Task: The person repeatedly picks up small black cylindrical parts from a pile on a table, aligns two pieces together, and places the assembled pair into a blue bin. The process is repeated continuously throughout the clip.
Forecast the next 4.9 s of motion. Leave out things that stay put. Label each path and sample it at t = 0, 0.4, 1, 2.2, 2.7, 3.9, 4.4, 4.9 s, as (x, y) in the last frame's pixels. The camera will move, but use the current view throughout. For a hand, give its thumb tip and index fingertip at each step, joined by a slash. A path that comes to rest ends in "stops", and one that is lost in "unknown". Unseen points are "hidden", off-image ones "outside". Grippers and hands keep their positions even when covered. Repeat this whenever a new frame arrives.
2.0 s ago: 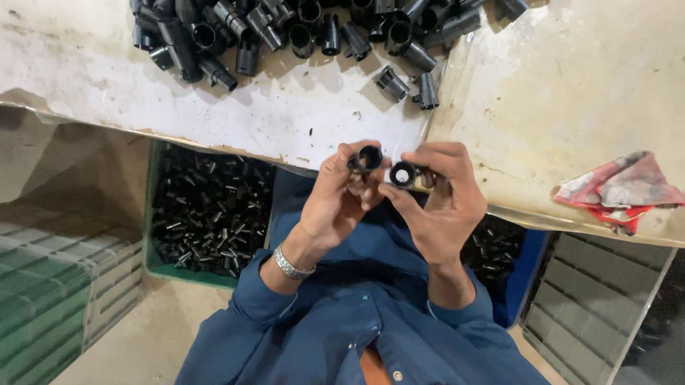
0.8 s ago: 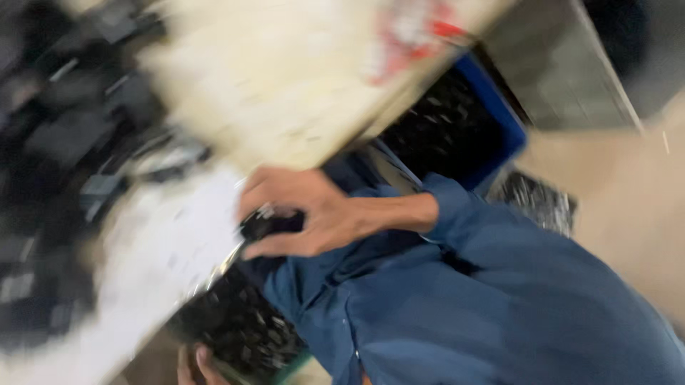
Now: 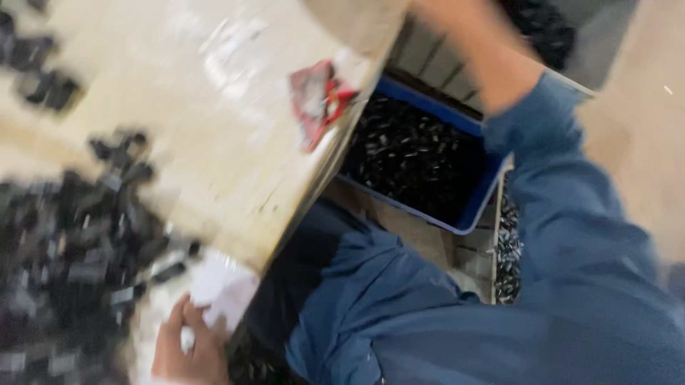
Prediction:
black cylindrical part: hidden hidden (171, 269) (162, 283) (198, 304) hidden hidden hidden
black cylindrical part: hidden hidden (153, 222) (196, 252) (210, 287) hidden hidden hidden
black cylindrical part: hidden hidden hidden hidden (165, 312) (178, 309) (204, 269) (199, 285)
black cylindrical part: hidden hidden hidden hidden (147, 323) (147, 323) (142, 309) (213, 301)
left hand: (191, 306)/(183, 299) (175, 346)/(170, 340) (186, 277)/(146, 270) (175, 282)/(148, 281) (203, 314)/(187, 293) outside (159, 312)/(135, 313) (235, 304)/(187, 298)

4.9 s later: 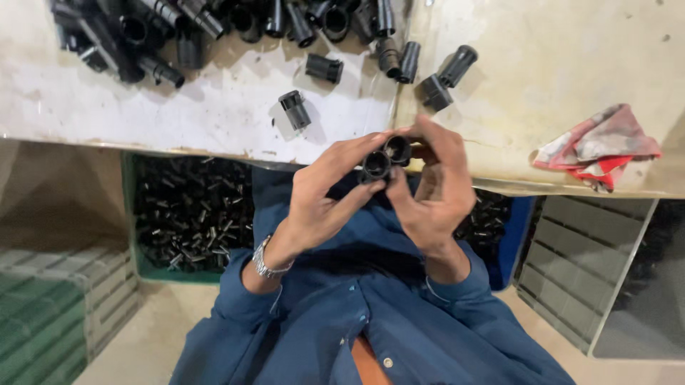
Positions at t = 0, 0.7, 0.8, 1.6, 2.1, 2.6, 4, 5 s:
black cylindrical part: (397, 149) (400, 162) (400, 165) (348, 194) hidden hidden hidden hidden
black cylindrical part: (376, 165) (375, 160) (374, 159) (329, 186) hidden hidden hidden hidden
black cylindrical part: (294, 109) (294, 109) (294, 109) (294, 109) (294, 109) (310, 133) (361, 163) (360, 163)
black cylindrical part: (324, 68) (324, 68) (324, 68) (324, 68) (324, 68) (357, 77) (384, 173) (386, 172)
left hand: (370, 182)/(375, 137) (374, 177)/(373, 139) (375, 175)/(373, 139) (323, 197)/(340, 165) (233, 197)/(240, 164) (299, 149)/(302, 116) (355, 177)/(365, 138) (356, 176)/(372, 142)
right hand: (395, 166)/(420, 127) (397, 177)/(418, 145) (397, 177)/(419, 145) (360, 203)/(373, 177) (351, 118)/(340, 87) (362, 103)/(360, 75) (383, 187)/(387, 144) (380, 186)/(396, 148)

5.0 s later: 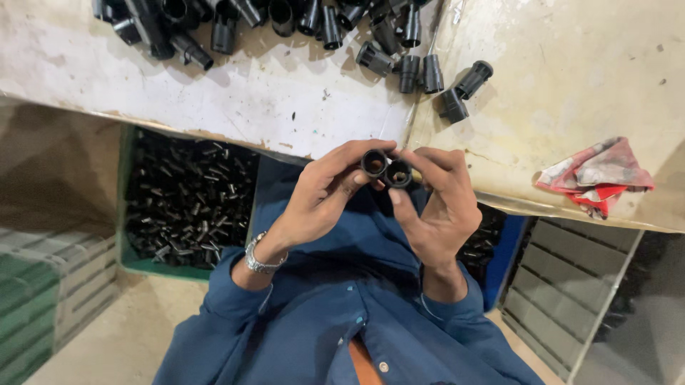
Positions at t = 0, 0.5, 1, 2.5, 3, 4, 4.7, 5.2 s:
black cylindrical part: (374, 164) (389, 170) (487, 248) hidden hidden hidden hidden hidden
black cylindrical part: (398, 174) (403, 190) (498, 266) hidden hidden hidden hidden hidden
black cylindrical part: (473, 79) (473, 79) (473, 79) (390, 171) (398, 175) (406, 181) (408, 185) (405, 189)
black cylindrical part: (376, 59) (376, 59) (376, 59) (364, 158) (377, 161) (380, 170) (382, 177) (380, 180)
left hand: (370, 174)/(390, 144) (374, 180)/(402, 148) (442, 270)/(482, 226) (368, 168)/(372, 139) (379, 175)/(385, 136) (383, 188)/(384, 152) (385, 194)/(381, 159) (383, 199)/(378, 162)
right hand: (392, 188)/(413, 152) (388, 201)/(412, 160) (484, 258)/(504, 245) (382, 187)/(397, 147) (387, 186)/(414, 157) (389, 191)/(420, 165) (392, 199)/(416, 166) (389, 205)/(406, 166)

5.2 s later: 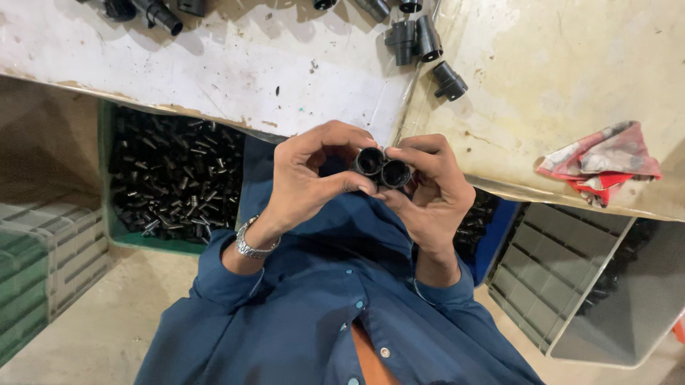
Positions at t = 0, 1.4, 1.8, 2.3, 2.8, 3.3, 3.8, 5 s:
black cylindrical part: (395, 173) (433, 265) (488, 297) hidden hidden hidden hidden hidden
black cylindrical part: (369, 161) (437, 249) (497, 282) hidden hidden hidden hidden hidden
black cylindrical part: hidden hidden hidden hidden hidden hidden outside (340, 145)
left hand: (371, 184)/(367, 144) (379, 261)/(409, 222) (381, 269)/(400, 269) (374, 239)/(390, 241) (157, 69)/(138, 37) outside outside (328, 160)/(342, 123)
right hand: (376, 191)/(396, 149) (420, 258)/(456, 244) (477, 289)/(509, 282) (529, 302)/(559, 317) (400, 115)/(401, 50) outside outside (380, 165)/(402, 133)

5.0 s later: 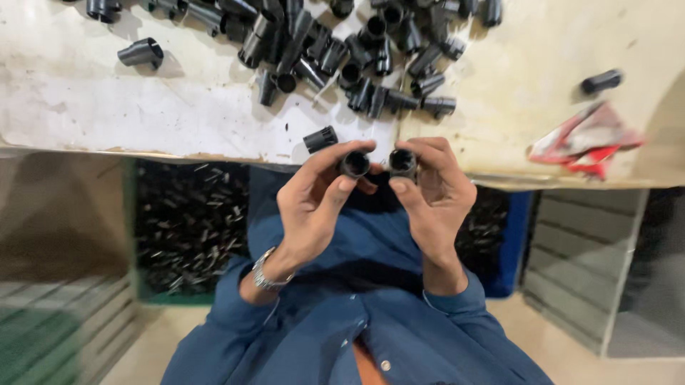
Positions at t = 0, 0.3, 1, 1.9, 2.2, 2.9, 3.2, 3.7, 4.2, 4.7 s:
black cylindrical part: (355, 164) (372, 164) (350, 174) (370, 178) (369, 181) (372, 162) (369, 160) (389, 193) (346, 185) (336, 196)
black cylindrical part: (401, 163) (417, 176) (402, 175) (415, 175) (415, 175) (413, 181) (414, 182) (432, 180) (418, 176) (392, 193)
left hand: (348, 178)/(354, 146) (360, 173)/(377, 147) (327, 149)/(353, 145) (393, 177)/(384, 152) (393, 178)/(378, 162) (357, 171)/(373, 149) (352, 173)/(374, 150) (363, 197)/(388, 179) (319, 180)/(354, 171) (326, 199)/(338, 179)
right hand: (392, 176)/(405, 146) (403, 189)/(424, 157) (393, 188)/(407, 159) (410, 187)/(415, 161) (411, 187)/(415, 162) (411, 191)/(414, 166) (411, 193)/(414, 168) (436, 188)/(432, 167) (422, 181)/(412, 153) (400, 192)/(390, 178)

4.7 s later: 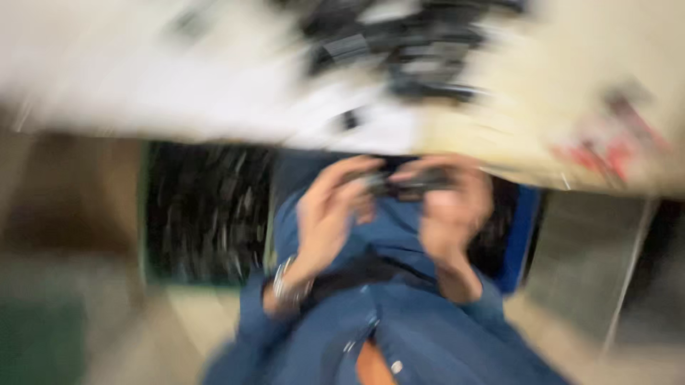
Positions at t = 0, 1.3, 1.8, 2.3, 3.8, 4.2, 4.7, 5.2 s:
black cylindrical part: (366, 182) (584, 260) hidden hidden hidden hidden hidden hidden
black cylindrical part: (425, 182) (564, 295) (674, 318) hidden hidden hidden hidden hidden
black cylindrical part: (348, 120) (348, 120) (348, 120) (347, 134) (340, 130) (360, 118) (387, 136) (393, 142)
black cylindrical part: hidden hidden hidden hidden hidden (408, 79) (418, 144) (422, 151)
left hand: (356, 183)/(369, 164) (460, 224)/(474, 220) (416, 194)/(427, 191) (378, 159)/(374, 124) (350, 133)/(340, 112) (347, 133)/(355, 101) (367, 136)/(387, 122) (374, 138)/(405, 136)
right hand: (434, 181)/(423, 167) (555, 277)/(591, 283) outside (641, 276)/(661, 275) (420, 104)/(431, 70) (395, 91)/(411, 61) (401, 154)/(428, 127) (407, 161)/(437, 135)

